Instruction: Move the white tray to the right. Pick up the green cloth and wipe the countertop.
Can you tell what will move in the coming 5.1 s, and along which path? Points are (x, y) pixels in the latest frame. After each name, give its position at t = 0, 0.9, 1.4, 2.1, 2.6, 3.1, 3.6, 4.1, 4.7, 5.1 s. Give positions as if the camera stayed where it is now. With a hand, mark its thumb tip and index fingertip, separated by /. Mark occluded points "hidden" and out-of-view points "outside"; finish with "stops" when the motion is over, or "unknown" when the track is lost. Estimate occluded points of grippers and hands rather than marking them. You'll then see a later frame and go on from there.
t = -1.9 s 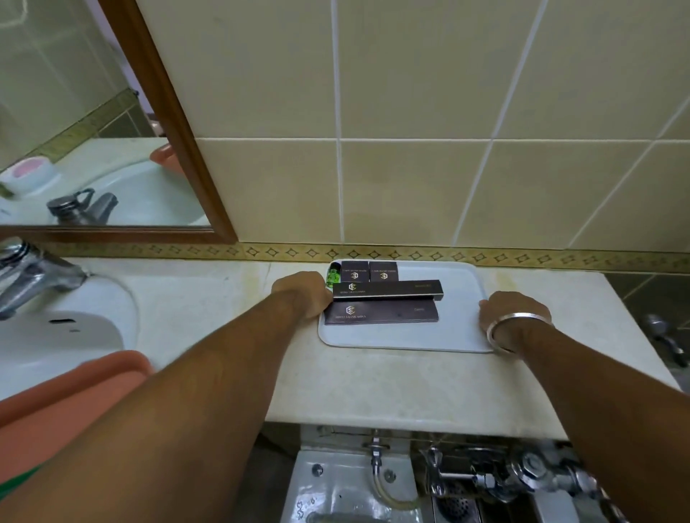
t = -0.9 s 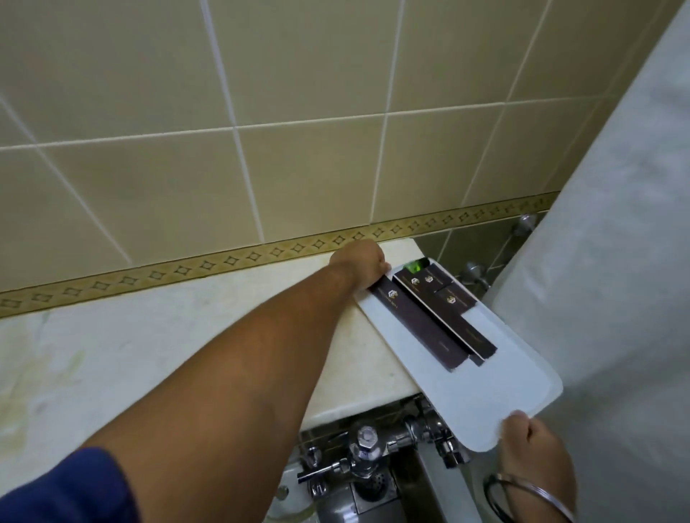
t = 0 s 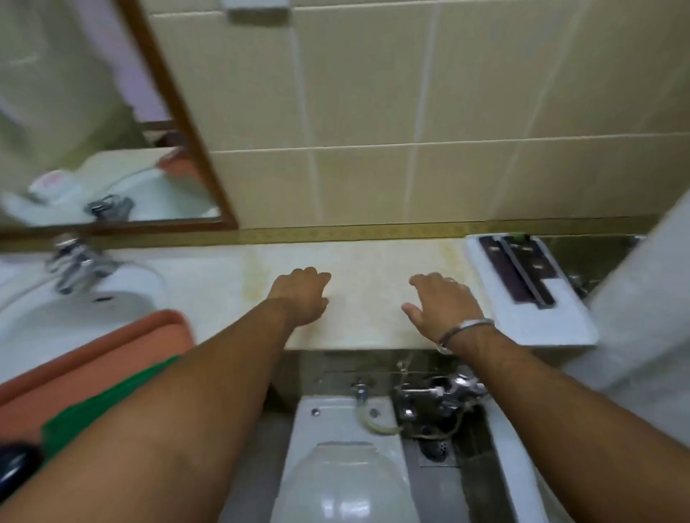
green cloth: (102, 404) (147, 397) (278, 338) (405, 302) (425, 295) (416, 279) (358, 283) (303, 315) (322, 284) (335, 308)
left hand: (327, 297)/(325, 276) (77, 431)/(68, 414) (235, 317)/(235, 319) (328, 283)/(316, 259) (329, 282)/(319, 258) (329, 282)/(318, 257) (217, 252)/(201, 251) stops
right hand: (404, 302)/(413, 281) (120, 389)/(142, 373) (303, 338)/(300, 335) (391, 291)/(402, 268) (408, 294)/(401, 269) (394, 270)/(398, 248) (332, 278)/(329, 252) (290, 324)/(260, 319) (310, 292)/(282, 287) (319, 323)/(290, 309)

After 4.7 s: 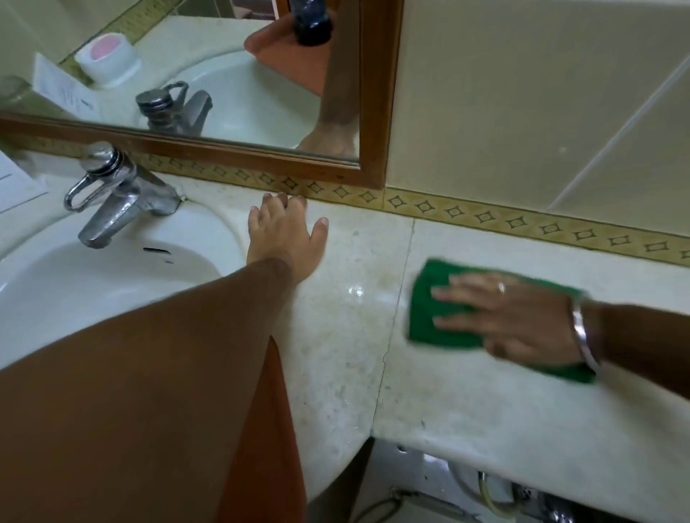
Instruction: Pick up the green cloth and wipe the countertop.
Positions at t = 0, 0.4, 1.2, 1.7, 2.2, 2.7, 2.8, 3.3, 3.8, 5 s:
green cloth: (496, 318) (530, 384) (413, 293) (412, 299) (405, 338) outside outside outside outside outside
left hand: (320, 217)/(301, 207) (320, 217)/(299, 208) (324, 219)/(292, 200) (332, 232)/(291, 198) (334, 233)/(295, 200) (411, 269)/(388, 223) (522, 327)/(500, 267) (548, 330)/(524, 267) (548, 331)/(525, 264) (536, 330)/(522, 270)
right hand: (487, 341)/(433, 314) (505, 414)/(455, 375) (373, 307)/(351, 261) (369, 309)/(349, 263) (369, 354)/(344, 307) outside outside outside outside outside

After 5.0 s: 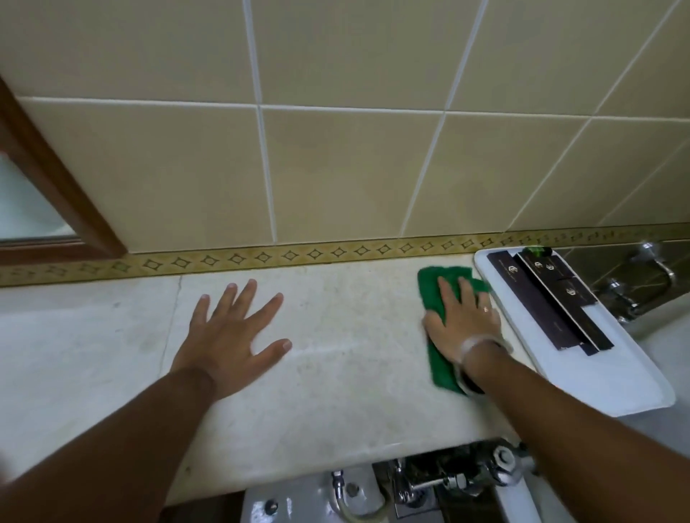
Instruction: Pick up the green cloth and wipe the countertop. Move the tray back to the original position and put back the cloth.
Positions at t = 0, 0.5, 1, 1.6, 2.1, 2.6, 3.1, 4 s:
white tray with toiletries: (568, 326) (568, 326) (568, 326) (568, 326) (591, 333) (569, 335) (410, 305) (408, 312)
green cloth: (455, 324) (390, 319) (298, 315) (232, 350) (232, 350) (232, 350) (232, 350) (227, 360)
left hand: (286, 338)/(278, 292) (163, 328)/(131, 290) (161, 323)/(139, 287) (268, 257)/(250, 258) (500, 253)/(468, 253) (429, 304)/(445, 321) (316, 364)/(339, 368) (176, 376)/(204, 321)
right hand: (432, 308)/(447, 273) (359, 304)/(366, 268) (272, 318)/(253, 279) (509, 355)/(520, 347) (603, 401)/(608, 417) (630, 391)/(646, 418) (481, 287)/(483, 297) (257, 362)/(288, 325)

